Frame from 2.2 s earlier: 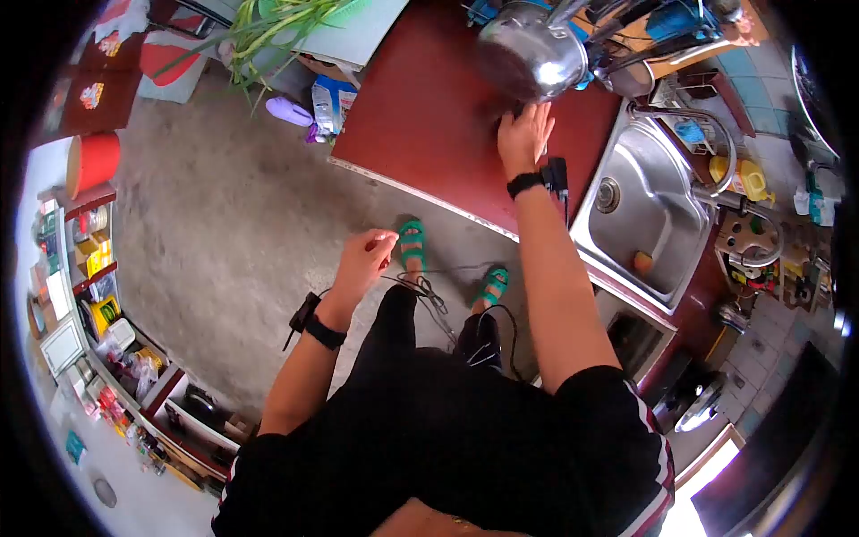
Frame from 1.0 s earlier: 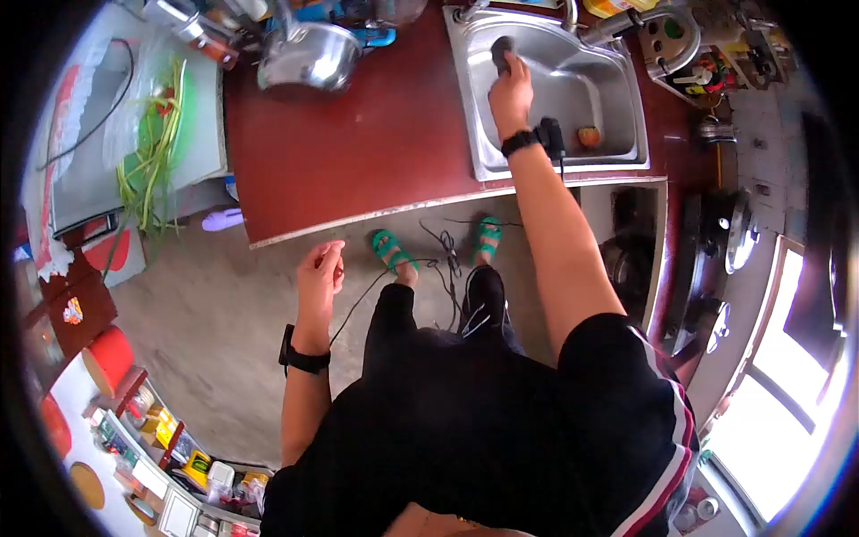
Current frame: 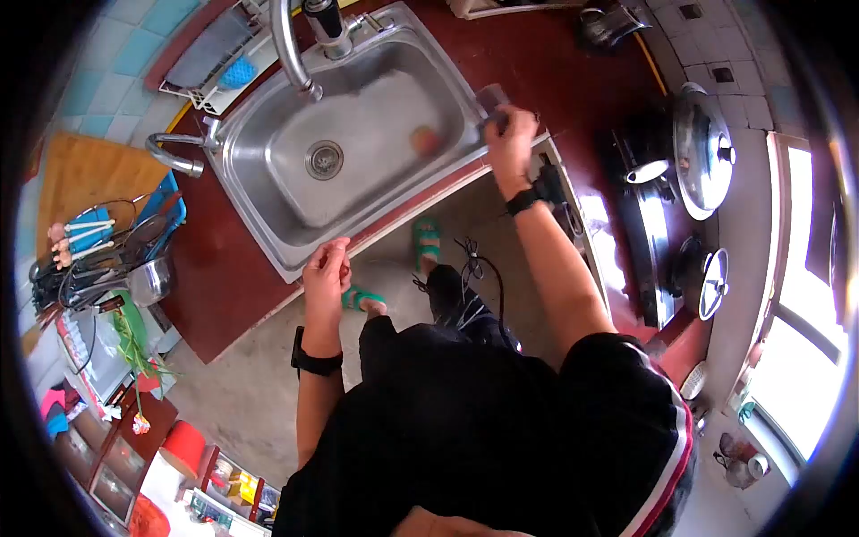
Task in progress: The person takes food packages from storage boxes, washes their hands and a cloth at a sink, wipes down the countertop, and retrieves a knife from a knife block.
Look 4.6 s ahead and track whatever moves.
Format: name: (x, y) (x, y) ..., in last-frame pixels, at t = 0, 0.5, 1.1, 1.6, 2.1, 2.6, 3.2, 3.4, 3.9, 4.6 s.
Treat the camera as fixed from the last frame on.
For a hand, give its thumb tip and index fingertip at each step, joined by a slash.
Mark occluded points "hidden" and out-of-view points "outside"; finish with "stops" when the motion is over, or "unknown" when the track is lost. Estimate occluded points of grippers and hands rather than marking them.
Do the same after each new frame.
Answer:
green and gray cleaning cloth: (493, 105) (485, 23) (467, 28) (488, 35) (473, 43) (497, 121) (383, 54) (395, 64) (384, 48) (376, 43)
handful of red dates: (302, 301) (351, 245) (353, 241) (355, 237) (350, 233) (346, 228) (291, 242) (286, 257) (328, 223) (350, 203)
left hand: (336, 246)/(344, 244) (352, 213)/(358, 217) (367, 199)/(371, 202) (352, 204)/(360, 208) (367, 199)/(373, 203) (344, 198)/(356, 199) (268, 220)/(283, 216) (263, 230)/(275, 224) (305, 194)/(318, 189) (329, 172)/(341, 168)
right hand: (483, 135)/(489, 115) (454, 41)/(477, 20) (456, 51)/(450, 31) (475, 52)/(495, 36) (481, 70)/(480, 52) (514, 121)/(507, 110) (377, 35)/(381, 31) (382, 41)/(387, 38) (377, 31)/(380, 29) (386, 31)/(378, 32)

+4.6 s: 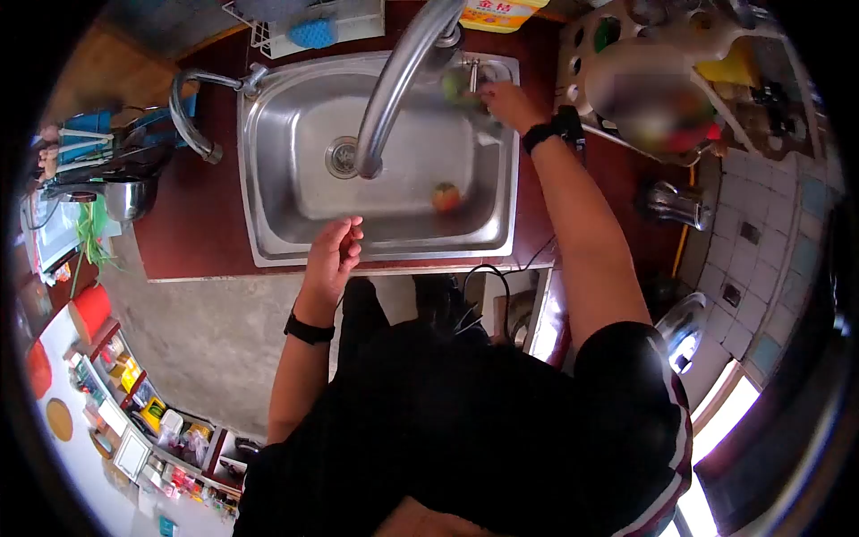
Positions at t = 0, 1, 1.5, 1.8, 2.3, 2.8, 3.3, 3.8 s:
green and gray cleaning cloth: (464, 94) (501, 103) (389, 202) (356, 181) (371, 169) (372, 177) (361, 176) (366, 168)
handful of red dates: (348, 246) (326, 259) (276, 261) (275, 266) (255, 243) (238, 223) (225, 206) (225, 206)
left hand: (344, 221)/(357, 220) (327, 232)/(338, 232) (263, 243)/(277, 245) (264, 246)/(273, 244) (229, 220)/(229, 217) (234, 202)/(214, 193) (346, 187)/(363, 184) (361, 168)/(380, 170)
right hand: (482, 89)/(474, 83) (504, 144)/(499, 126) (396, 180)/(395, 177) (378, 187)/(368, 172) (384, 177)/(380, 157) (390, 170)/(387, 155) (376, 190)/(380, 172) (367, 193)/(362, 176)

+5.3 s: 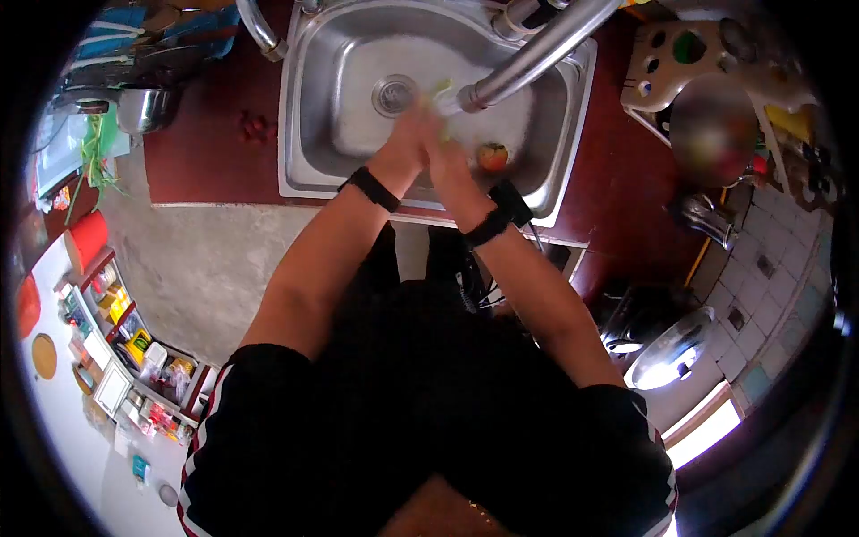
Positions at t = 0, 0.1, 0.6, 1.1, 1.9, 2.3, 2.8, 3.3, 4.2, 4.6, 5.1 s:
green and gray cleaning cloth: (438, 107) (432, 96) (444, 152) (449, 138) (450, 145) (430, 132) (422, 138) (420, 137) (415, 150) stops
chrome faucet lever: hidden hidden hidden (554, 71) hidden hidden hidden (562, 43) stops
left hand: (431, 107)/(443, 109) (420, 90)/(439, 97) (441, 118)/(443, 125) (463, 123)/(466, 128) (452, 168)/(444, 175) (426, 143)/(419, 123) (420, 163)/(411, 164) (407, 146)/(408, 134) (405, 156)/(401, 147) (412, 165)/(409, 152) (404, 169)/(403, 155)
right hand: (428, 122)/(431, 116) (433, 124)/(437, 118) (440, 148)/(438, 135) (539, 78)/(547, 69) (443, 151)/(435, 127) (437, 131)/(432, 109) (426, 139)/(422, 123) (417, 144)/(424, 116) (410, 160)/(421, 143) (420, 157)/(417, 120) (416, 156)/(419, 143)

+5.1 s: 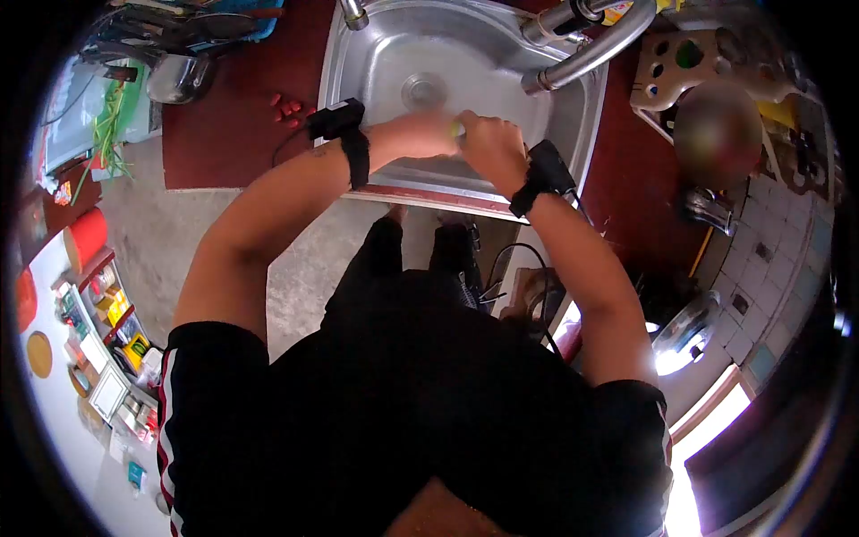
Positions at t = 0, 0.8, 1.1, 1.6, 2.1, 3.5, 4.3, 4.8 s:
green and gray cleaning cloth: (458, 130) (477, 134) (475, 131) (496, 124) (638, 191) (662, 162) (414, 144) (285, 35)
left hand: (452, 150)/(450, 138) (470, 141)/(463, 117) (474, 120)/(473, 132) (481, 93)/(486, 93) (557, 170)/(557, 166) (457, 146)/(457, 146) (304, 109)/(286, 102) (285, 115)/(278, 106)
right hand: (464, 138)/(466, 127) (477, 143)/(480, 120) (506, 142)/(505, 124) (543, 154)/(536, 144) (621, 189)/(632, 190) (642, 171)/(656, 162) (425, 146)/(424, 121) (296, 49)/(290, 28)

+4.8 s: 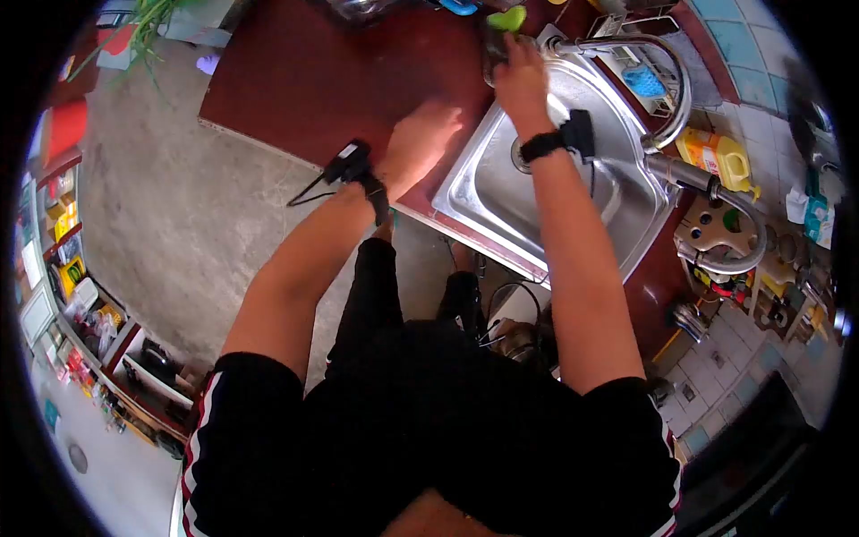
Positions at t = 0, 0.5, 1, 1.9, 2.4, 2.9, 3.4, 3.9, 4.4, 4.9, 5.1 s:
green and gray cleaning cloth: (502, 38) (382, 155) (430, 60) (464, 92) (391, 130) (259, 36) (401, 131) (476, 62) stops
handful of red dates: hidden (306, 183) (263, 206) (251, 219) (236, 175) (147, 125) (168, 136) (199, 170) (136, 155) (165, 162) (199, 231)
left hand: (456, 126)/(456, 112) (297, 155)/(320, 155) (255, 180)/(272, 183) (240, 194)/(260, 192) (234, 143)/(253, 148) (150, 107)/(166, 101) (180, 108)/(193, 119) (203, 134)/(222, 144) (140, 118)/(150, 132) (186, 133)/(196, 153) (220, 223)/(236, 235)
right hand: (505, 63)/(514, 36) (402, 187)/(387, 162) (374, 74)/(410, 39) (440, 123)/(463, 87) (345, 163)/(382, 128) (224, 67)/(239, 34) (376, 149)/(393, 126) outside unknown

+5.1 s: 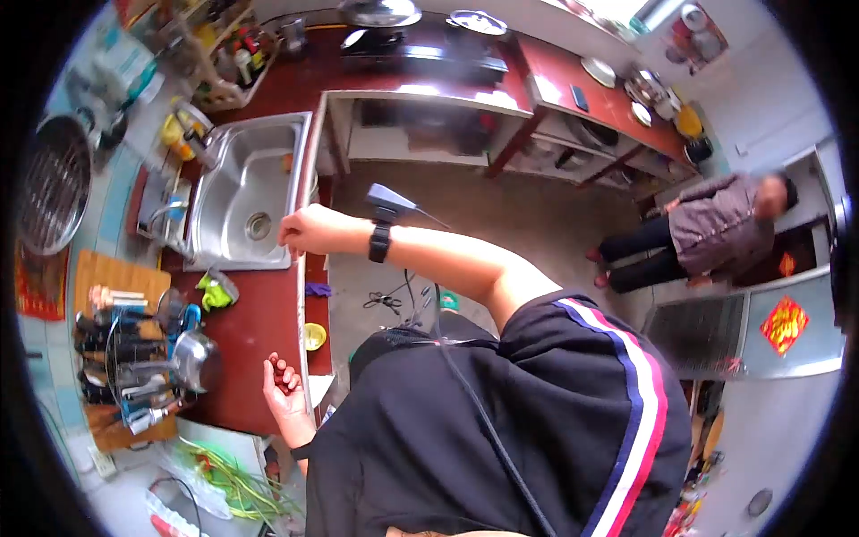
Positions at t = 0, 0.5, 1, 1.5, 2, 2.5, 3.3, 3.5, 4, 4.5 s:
handful of red dates: (281, 377) (315, 344) (354, 307) (270, 443) (281, 466) (280, 468) (277, 459) (263, 430) (312, 298) (513, 153)
cleaver with a dark handle: hidden hidden hidden hidden hidden (91, 404) (89, 347) (90, 328) (381, 76) (601, 118)
left hand: (264, 362)/(273, 355) (413, 228)/(421, 227) (336, 289)/(346, 283) (251, 438)/(255, 430) (263, 465)/(264, 456) (264, 467)/(264, 459) (258, 453)/(259, 443) (246, 423)/(250, 414) (305, 276)/(316, 273) (518, 138)/(521, 143)
right hand: (291, 240)/(289, 244) (522, 175)/(512, 175) (411, 169)/(403, 174) (135, 339)/(136, 342) (82, 337)/(82, 336) (79, 393)/(73, 393) unknown

